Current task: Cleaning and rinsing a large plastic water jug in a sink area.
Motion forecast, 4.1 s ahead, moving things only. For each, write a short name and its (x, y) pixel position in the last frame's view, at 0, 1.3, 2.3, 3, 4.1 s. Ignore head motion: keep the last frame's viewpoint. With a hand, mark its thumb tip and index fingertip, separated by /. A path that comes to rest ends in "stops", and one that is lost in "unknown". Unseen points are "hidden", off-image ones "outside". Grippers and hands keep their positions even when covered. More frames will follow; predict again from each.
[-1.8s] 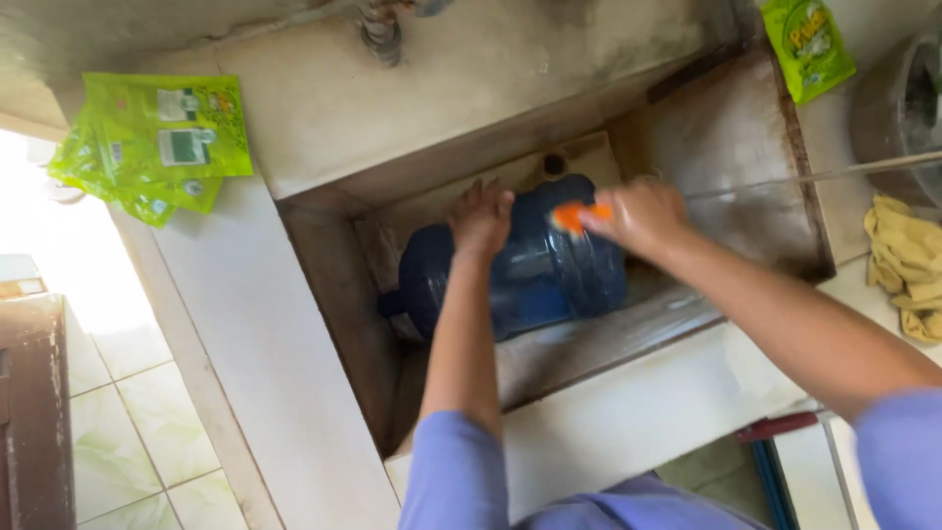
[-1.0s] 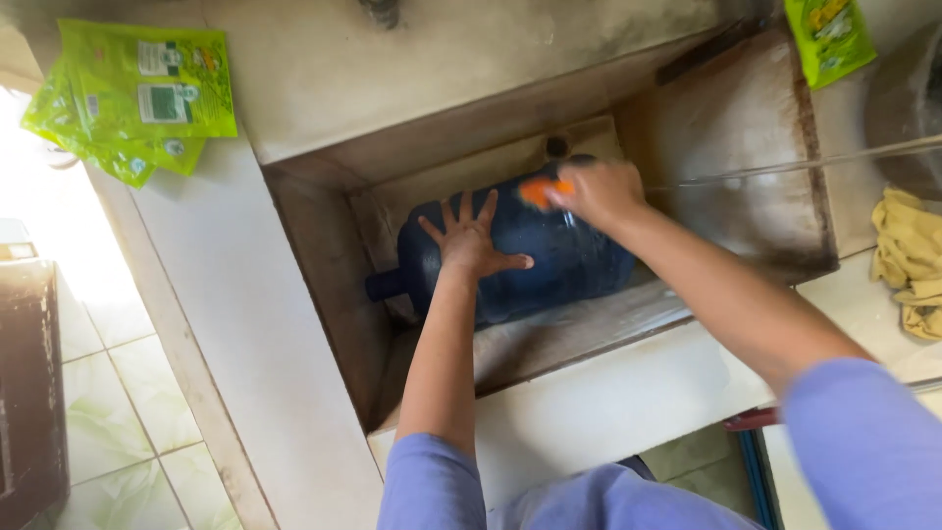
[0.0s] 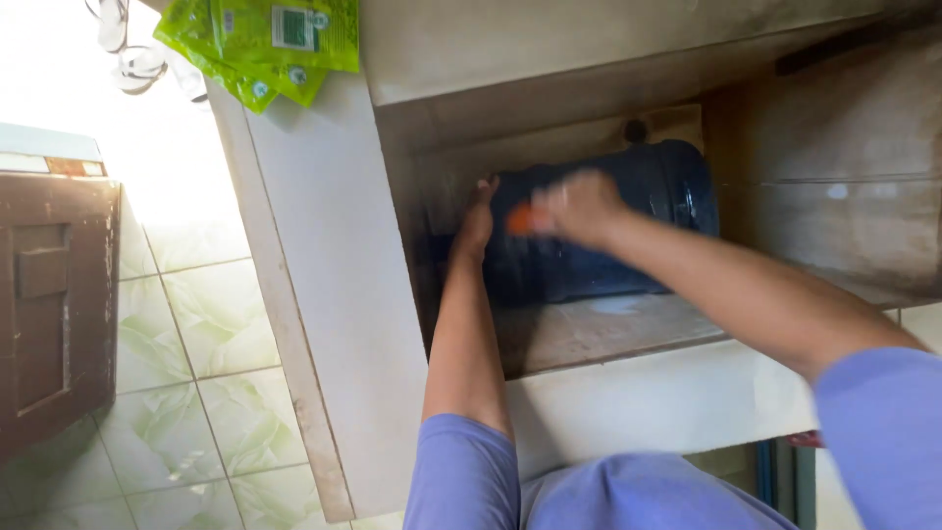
large blue plastic water jug: (589, 228) (592, 226) (622, 208) (690, 223) (695, 239)
orange scrub brush with yellow bristles: (531, 219) (606, 188) (569, 164) (703, 292) hidden
left hand: (483, 180)/(496, 175) (542, 210)/(517, 177) (552, 201)/(525, 173) (637, 193)/(606, 173) (735, 128)/(737, 117)
right hand: (536, 228)/(550, 213) (604, 200)/(627, 188) (561, 170)/(587, 170) (686, 283)/(711, 287) (842, 128)/(817, 122)

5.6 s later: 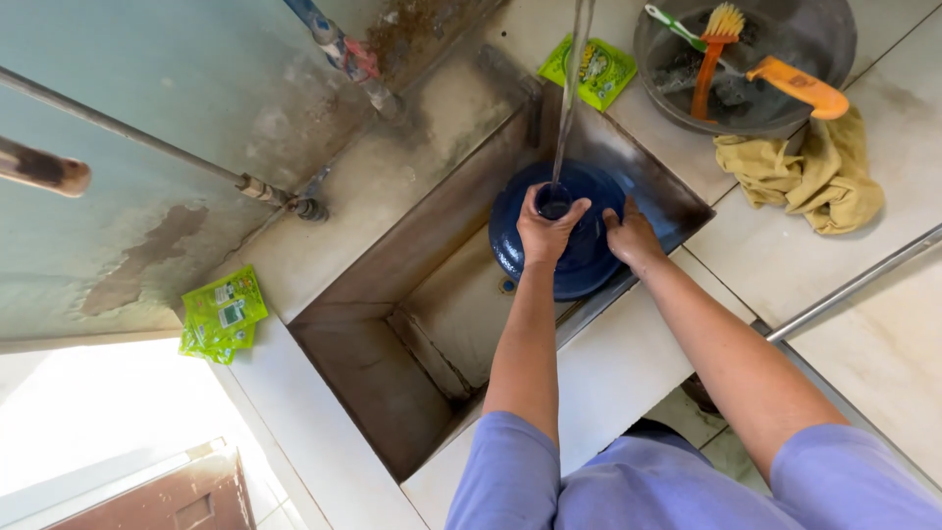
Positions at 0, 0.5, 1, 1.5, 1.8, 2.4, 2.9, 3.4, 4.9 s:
large blue plastic water jug: (562, 231) (560, 231) (442, 266) (449, 292) (460, 266) (460, 218) (427, 226) (388, 243) (408, 224)
left hand: (588, 200)/(558, 191) (586, 200)/(557, 193) (273, 381)/(268, 340) (261, 388)/(283, 379) (289, 364)/(302, 361) (437, 300)/(459, 278) (461, 283)/(473, 272) (430, 294)/(450, 268) (468, 297)/(478, 255)
right hand: (607, 209)/(633, 196) (604, 208)/(631, 195) (582, 178)/(544, 178) (543, 177)/(573, 201) (560, 176)/(580, 205) (439, 283)/(471, 204) (336, 391)/(335, 293) (323, 408)/(316, 315) (343, 414)/(330, 324)

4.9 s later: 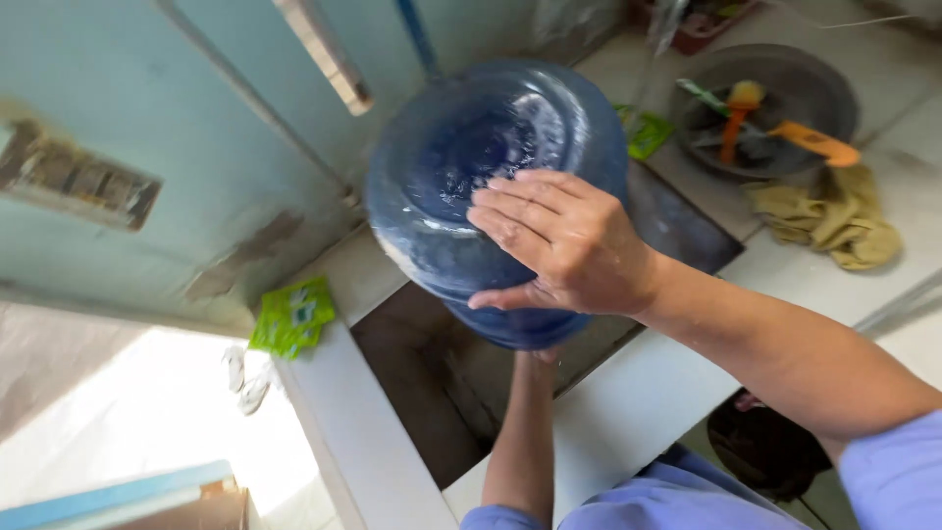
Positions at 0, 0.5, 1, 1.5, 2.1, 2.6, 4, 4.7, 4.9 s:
large blue plastic water jug: (497, 199) (583, 223) (591, 240) (624, 256) (617, 265) (613, 269) (610, 271) (611, 265) (614, 264)
left hand: (528, 286)/(536, 254) (469, 285)/(491, 279) (607, 216)/(569, 186) (654, 224)/(633, 203) (644, 229)/(616, 214) (640, 241)/(604, 220) (638, 251)/(592, 229) (642, 245)/(594, 224) (644, 245)/(595, 223)
right hand: (474, 300)/(481, 214) (699, 215)/(726, 170) (678, 220)/(659, 228) (675, 228)/(678, 230) (646, 253)/(670, 242) (645, 257)/(671, 244) (643, 260)/(667, 243) (645, 257)/(670, 239) (647, 256)/(672, 238)

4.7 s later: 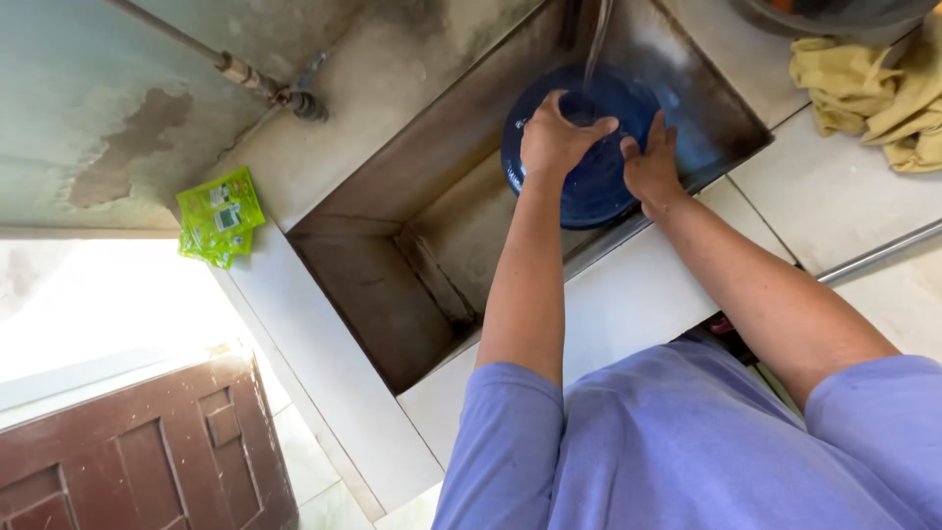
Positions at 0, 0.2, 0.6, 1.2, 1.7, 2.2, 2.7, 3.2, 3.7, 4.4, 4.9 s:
large blue plastic water jug: (583, 147) (585, 146) (586, 145) (589, 140) (481, 176) (470, 207) (439, 109) (468, 135) (430, 92) (379, 105) (348, 120)
left hand: (615, 124)/(563, 94) (618, 124)/(565, 92) (618, 125)/(565, 94) (619, 122)/(568, 93) (285, 277)/(281, 218) (255, 317)/(286, 296) (223, 326)/(252, 290) (385, 253)/(407, 231) (435, 196)/(445, 173) (429, 207)/(448, 168) (397, 229)/(409, 170)
right hand: (626, 135)/(662, 110) (628, 135)/(665, 109) (627, 135)/(664, 109) (626, 133)/(662, 110) (620, 86)/(651, 55) (572, 65)/(578, 79) (628, 10)/(623, 16) (540, 103)/(571, 31) (387, 215)/(370, 89) (355, 267)/(324, 151) (350, 316)/(295, 210)

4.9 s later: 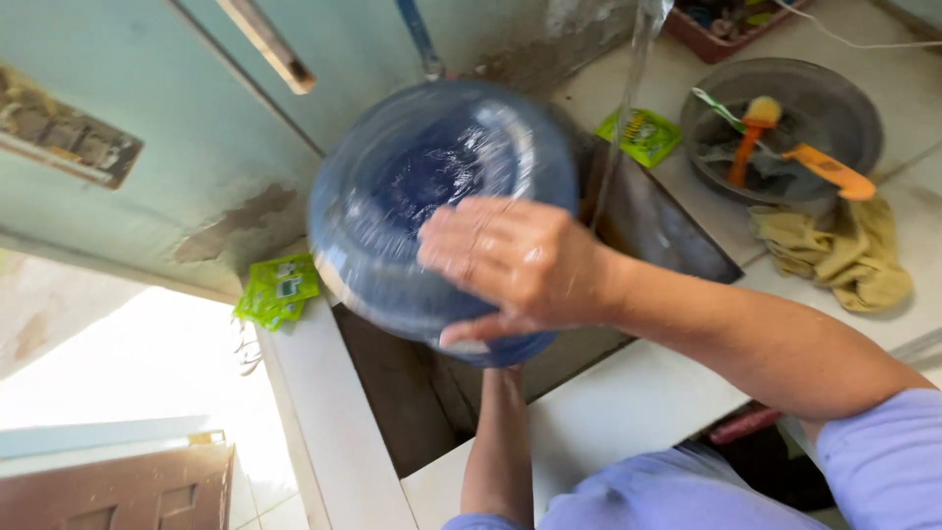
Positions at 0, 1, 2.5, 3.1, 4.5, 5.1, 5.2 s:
large blue plastic water jug: (445, 218) (575, 246) (606, 280) stops
left hand: (447, 313)/(462, 268) (416, 300)/(425, 281) (636, 264)/(605, 239) (633, 264)/(598, 238) stops
right hand: (444, 350)/(428, 261) (728, 231)/(674, 229) (644, 256)/(651, 232) stops

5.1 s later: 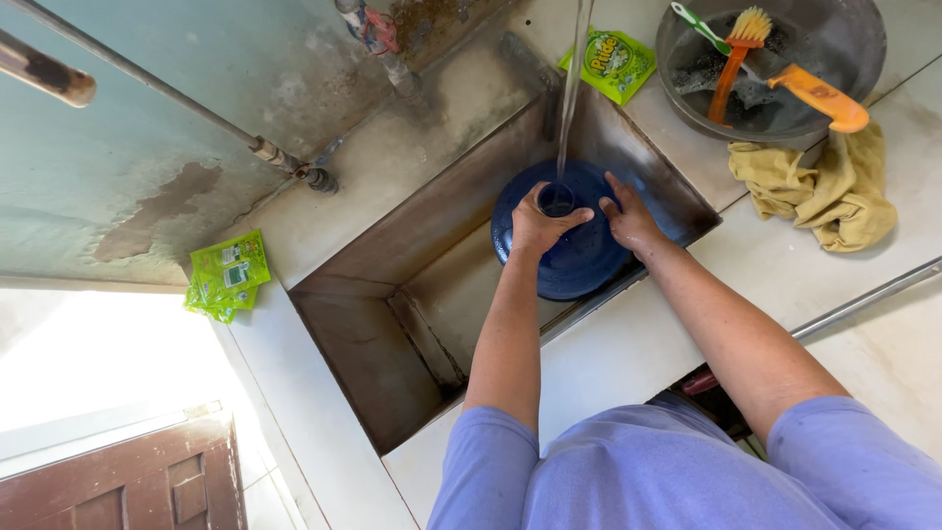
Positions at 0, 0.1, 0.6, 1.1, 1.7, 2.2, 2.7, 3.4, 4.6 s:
large blue plastic water jug: (564, 231) (564, 232) (564, 229) (530, 243) (413, 254) (436, 239) (419, 194) (462, 206) (332, 227)
left hand: (592, 216)/(552, 186) (593, 216)/(552, 186) (593, 213)/(553, 185) (486, 235)/(469, 223) (218, 387)/(240, 357) (262, 343)/(280, 333) (232, 356)/(254, 330) (338, 323)/(360, 314) (384, 293)/(406, 246)
right hand: (602, 198)/(608, 171) (602, 197)/(609, 172) (602, 195)/(608, 168) (612, 177)/(623, 148) (531, 155)/(535, 139) (544, 127)/(554, 122) (569, 122)/(569, 113) (524, 133)/(549, 113) (372, 359)/(324, 276)

